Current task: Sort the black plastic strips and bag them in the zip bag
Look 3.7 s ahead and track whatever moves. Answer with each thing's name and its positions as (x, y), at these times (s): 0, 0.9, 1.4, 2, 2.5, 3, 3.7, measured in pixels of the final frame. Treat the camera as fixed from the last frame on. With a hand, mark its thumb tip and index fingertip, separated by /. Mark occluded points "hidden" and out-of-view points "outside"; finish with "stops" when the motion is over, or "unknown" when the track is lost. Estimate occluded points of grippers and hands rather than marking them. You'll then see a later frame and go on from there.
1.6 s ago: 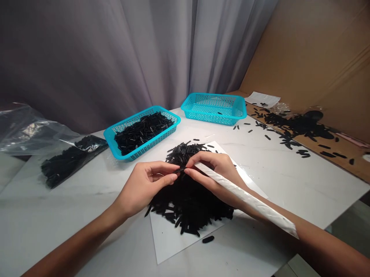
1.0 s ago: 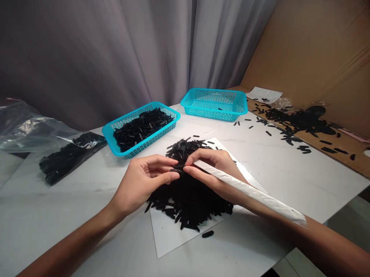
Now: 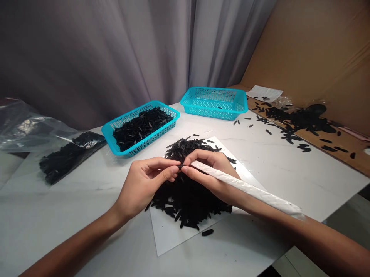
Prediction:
white paper-wrapped blade tool: (246, 188) (246, 185) (243, 168) (254, 187) (231, 227) (253, 187) (229, 177)
small stack of black plastic strips: (180, 167) (180, 166) (179, 169) (179, 174) (182, 178) (179, 170) hidden
left hand: (179, 168)/(181, 164) (181, 166)/(178, 161) (179, 166)/(181, 168) (177, 165)/(180, 163) (180, 176)/(179, 176) (176, 172)/(175, 168) (152, 152)/(151, 141)
right hand: (183, 168)/(185, 170) (183, 166)/(185, 171) (182, 170)/(186, 174) (185, 172)/(187, 176) (193, 186)/(186, 185) (181, 174)/(185, 178) (197, 147)/(192, 146)

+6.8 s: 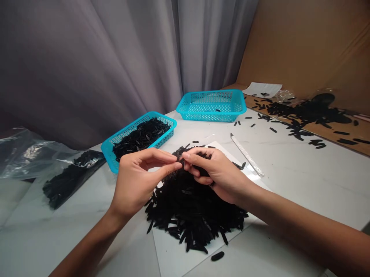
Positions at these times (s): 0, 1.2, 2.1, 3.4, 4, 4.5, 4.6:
handful of black plastic strips: (198, 164) (202, 166) (198, 172) (204, 176) (200, 172) stops
left hand: (182, 164)/(177, 162) (178, 162)/(182, 160) (188, 174)/(192, 163) (202, 194)/(203, 173) (206, 197)/(209, 199) (207, 200)/(207, 198) (207, 202)/(208, 198)
right hand: (181, 156)/(187, 166) (186, 150)/(189, 167) (189, 148)/(183, 166) (194, 155)/(188, 155) (195, 153)/(173, 152) stops

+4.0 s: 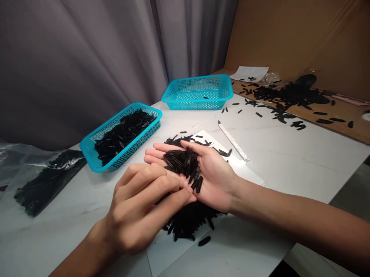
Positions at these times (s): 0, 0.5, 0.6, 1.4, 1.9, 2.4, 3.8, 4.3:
left hand: (186, 190)/(190, 192) (188, 193)/(188, 190) (189, 194)/(189, 190) (188, 194)/(198, 195) (183, 192)/(196, 191) (185, 192)/(196, 195) (183, 181)/(191, 183) (170, 165)/(173, 159)
right hand: (179, 144)/(153, 145) (179, 144)/(154, 145) (179, 144)/(154, 145) (178, 146)/(154, 147) (177, 146)/(151, 147) (176, 147)/(151, 147) (178, 151)/(155, 152) (180, 150)/(162, 149)

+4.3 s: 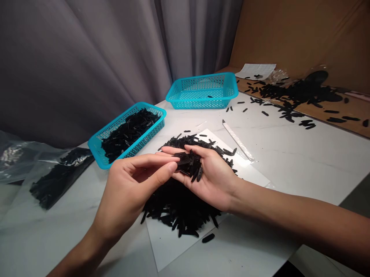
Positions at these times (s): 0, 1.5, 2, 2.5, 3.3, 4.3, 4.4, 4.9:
left hand: (175, 163)/(178, 157) (199, 187)/(202, 184) (207, 196)/(206, 185) (209, 199)/(208, 183) (212, 210)/(226, 200) (219, 229)/(226, 213) (217, 230)/(226, 212) (220, 234)/(228, 215)
right hand: (184, 148)/(166, 147) (187, 141)/(165, 138) (186, 141)/(162, 139) (185, 142)/(162, 140) (186, 142)/(162, 142) (184, 142)/(160, 138) stops

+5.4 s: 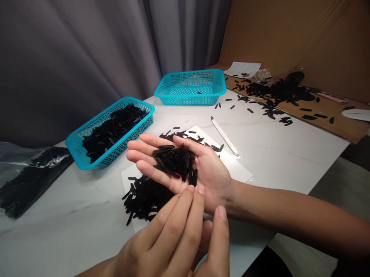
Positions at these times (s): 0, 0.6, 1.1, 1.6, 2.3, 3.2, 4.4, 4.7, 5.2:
handful of black plastic strips: (175, 162) (175, 162) (175, 162) (174, 164) (171, 167) (174, 164) (187, 136) (190, 130) (184, 141)
right hand: (170, 140)/(138, 136) (170, 140)/(138, 136) (169, 140)/(138, 137) (169, 142)/(139, 141) (168, 148)/(144, 147) (170, 148)/(149, 146) unknown

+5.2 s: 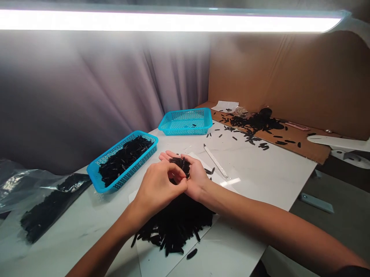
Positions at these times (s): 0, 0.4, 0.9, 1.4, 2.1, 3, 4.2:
handful of black plastic strips: (180, 165) (179, 166) (179, 173) (179, 172) (180, 171) (179, 175) (179, 174)
left hand: (182, 181)/(187, 182) (151, 159)/(151, 157) (180, 176)/(180, 171) (177, 175)/(182, 176) (177, 179)/(179, 178) (174, 183)/(178, 185) (176, 189)/(178, 186)
right hand: (178, 156)/(166, 151) (178, 156)/(166, 152) (174, 160)/(168, 155) (175, 160)/(160, 155) (177, 157)/(160, 152) (174, 161)/(160, 157) (174, 159)/(157, 155)

